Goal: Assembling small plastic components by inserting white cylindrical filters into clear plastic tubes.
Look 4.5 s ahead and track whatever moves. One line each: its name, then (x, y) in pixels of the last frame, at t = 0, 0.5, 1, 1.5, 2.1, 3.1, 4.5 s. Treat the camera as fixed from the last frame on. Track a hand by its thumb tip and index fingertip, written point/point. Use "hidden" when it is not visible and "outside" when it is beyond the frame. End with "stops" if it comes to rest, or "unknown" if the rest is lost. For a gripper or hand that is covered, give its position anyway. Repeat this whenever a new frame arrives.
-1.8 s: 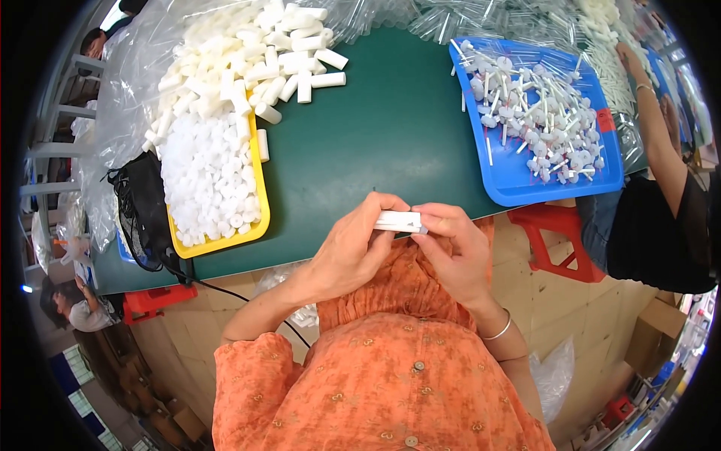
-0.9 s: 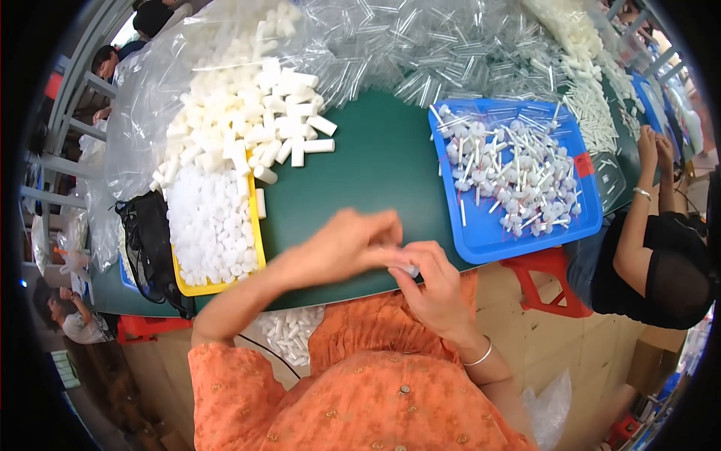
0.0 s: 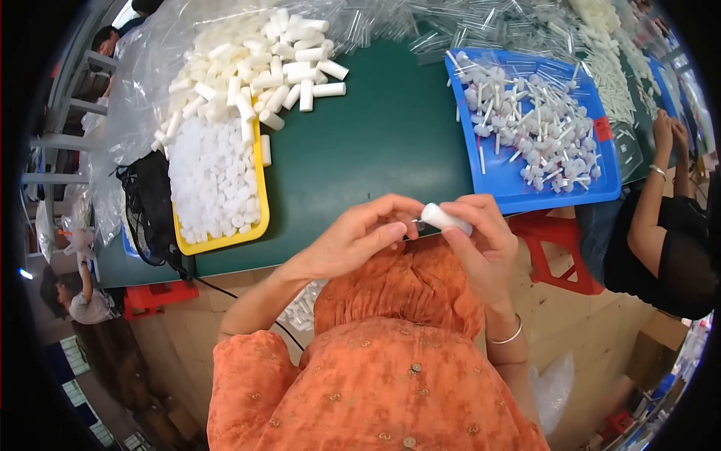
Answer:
white plastic casing: (444, 220) (407, 249) (396, 264) (402, 271) (420, 257) (405, 271) (297, 297)
translucent cap with white wick: hidden hidden (410, 261) (409, 265) (424, 238) (405, 247) hidden
clear plastic tube: (415, 223) (386, 250) hidden hidden hidden hidden hidden
left hand: (404, 228)/(421, 209) (396, 261)/(407, 239) (393, 262)/(401, 262) (404, 279)/(411, 278) (414, 239)/(432, 245) (396, 248)/(414, 252) (313, 302)/(307, 292)
right hand: (445, 232)/(445, 210) (420, 259)/(413, 247) (416, 269)/(417, 260) (419, 278)/(422, 264) (435, 245)/(416, 263) (418, 283)/(411, 263) (506, 144)/(511, 135)

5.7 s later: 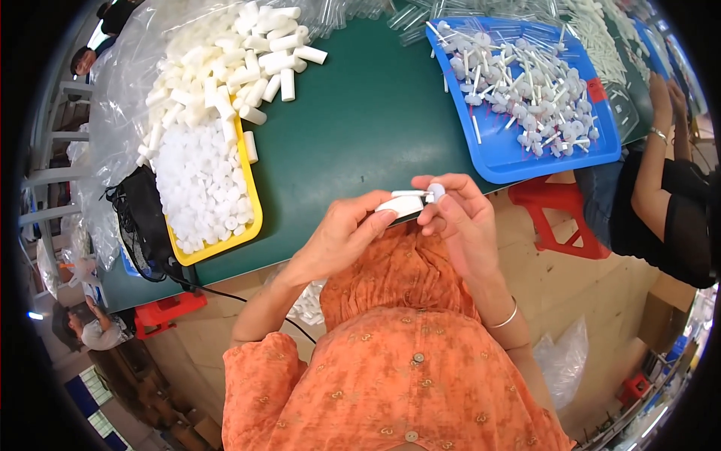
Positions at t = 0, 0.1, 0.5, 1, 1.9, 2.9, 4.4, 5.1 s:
white plastic casing: (399, 207) (401, 207) (395, 204) (395, 198) (447, 177) (429, 221) (424, 239) (431, 239)
translucent cap with white wick: (435, 193) (428, 197) (444, 191) (422, 197) hidden hidden (426, 219) (429, 221)
clear plastic tube: hidden hidden hidden hidden (396, 172) (400, 221) hidden hidden
left hand: (389, 214)/(397, 200) (391, 216)/(400, 199) (380, 211)/(389, 192) (391, 218)/(400, 180) (383, 182)/(377, 160) (411, 237)/(418, 215) (423, 229)/(429, 228) (419, 222)/(434, 223)
right hand: (444, 193)/(433, 183) (436, 197)/(426, 188) (451, 190)/(439, 181) (420, 209)/(423, 192) (461, 178)/(450, 166) (445, 220)/(432, 208) (430, 241)/(412, 238) (440, 225)/(427, 239)

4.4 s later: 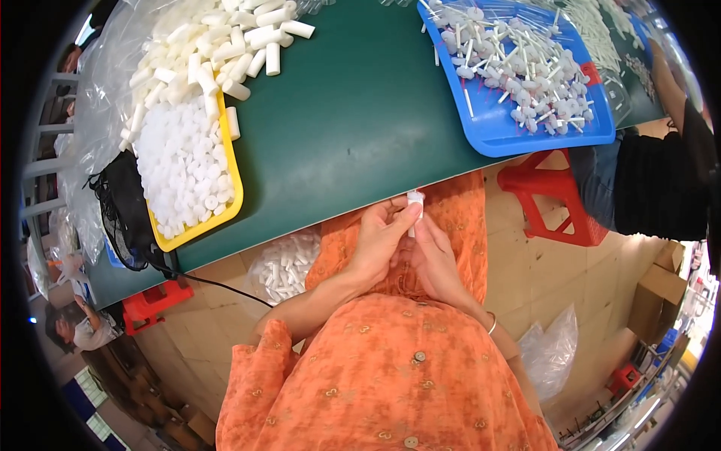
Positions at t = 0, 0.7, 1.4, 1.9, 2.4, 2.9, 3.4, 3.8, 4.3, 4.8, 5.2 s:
white plastic casing: (415, 216) (422, 218) (420, 249) (374, 248) hidden hidden hidden hidden hidden hidden hidden
translucent cap with white wick: (416, 197) (419, 198) (418, 223) (379, 224) hidden hidden hidden hidden hidden hidden hidden
white plastic casing: (297, 29) (297, 29) (297, 29) (297, 29) (297, 29) (331, 53) (373, 87) (392, 160) (388, 169) (380, 169) (387, 144)
translucent cap with white wick: hidden hidden hidden hidden hidden (526, 118) (516, 133) (426, 153) (421, 166) (409, 171) hidden
left hand: (413, 207)/(419, 207) (409, 199)/(425, 200) (411, 227)/(425, 232) (372, 240)/(382, 227) (297, 283)/(291, 266) (316, 20)/(320, 15) (365, 97)/(364, 76) (383, 172)/(390, 155) (378, 182)/(382, 167) (373, 173)/(383, 157) (383, 131)/(404, 117)
right hand: (420, 219)/(402, 217) (431, 203)/(417, 217) (417, 263)/(424, 215) (413, 250)/(419, 210) (527, 105)/(529, 89) (537, 128)/(535, 114) (516, 138)/(513, 119) (439, 155)/(421, 135) (428, 171)/(417, 150) (413, 182)/(409, 156) (397, 158)/(398, 139)

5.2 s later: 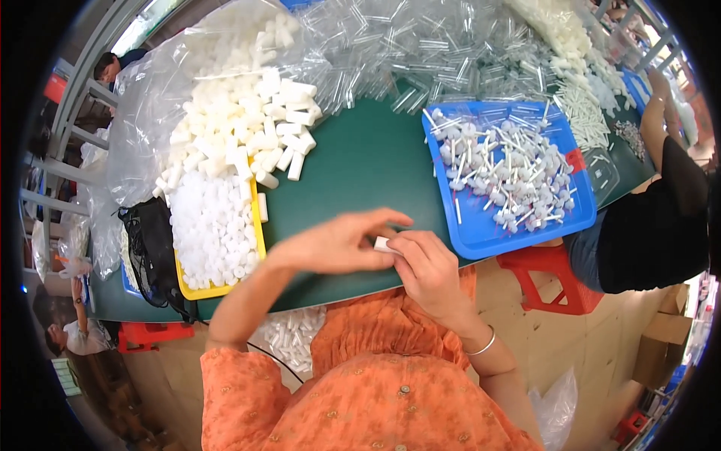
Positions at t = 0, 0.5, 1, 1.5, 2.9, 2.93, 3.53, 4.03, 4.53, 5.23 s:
white plastic casing: (386, 245) (380, 257) (411, 262) (401, 283) (414, 301) (415, 301) (419, 298) (408, 311) (402, 331) hidden
translucent cap with white wick: hidden hidden hidden (427, 281) (418, 283) (418, 283) (416, 282) (404, 290) (405, 309) hidden
clear plastic tube: hidden hidden (386, 260) (376, 281) hidden hidden hidden hidden hidden hidden
left hand: (384, 236)/(401, 224) (451, 96)/(444, 87) (391, 265)/(402, 249) (382, 288)/(390, 273) (407, 286)/(421, 292) (406, 284)/(422, 290) (407, 285)/(422, 281) (396, 292)/(414, 289) (397, 309)/(416, 315) (320, 343)/(315, 331)
right hand: (394, 257)/(395, 244) (387, 264)/(388, 254) (424, 264)/(419, 250) (418, 288)/(418, 269) (425, 289)/(408, 307) (426, 288)/(410, 306) (428, 282)/(415, 299) (424, 303)/(414, 301) (403, 342)/(410, 308) (532, 171)/(538, 150)

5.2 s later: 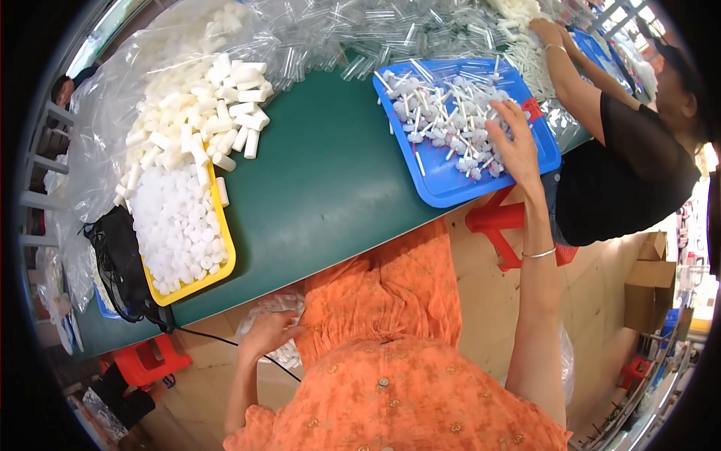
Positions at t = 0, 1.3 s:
left hand: (302, 331)/(295, 320) (343, 68)/(345, 62)
right hand: (490, 124)/(494, 104) (477, 128)/(479, 116)

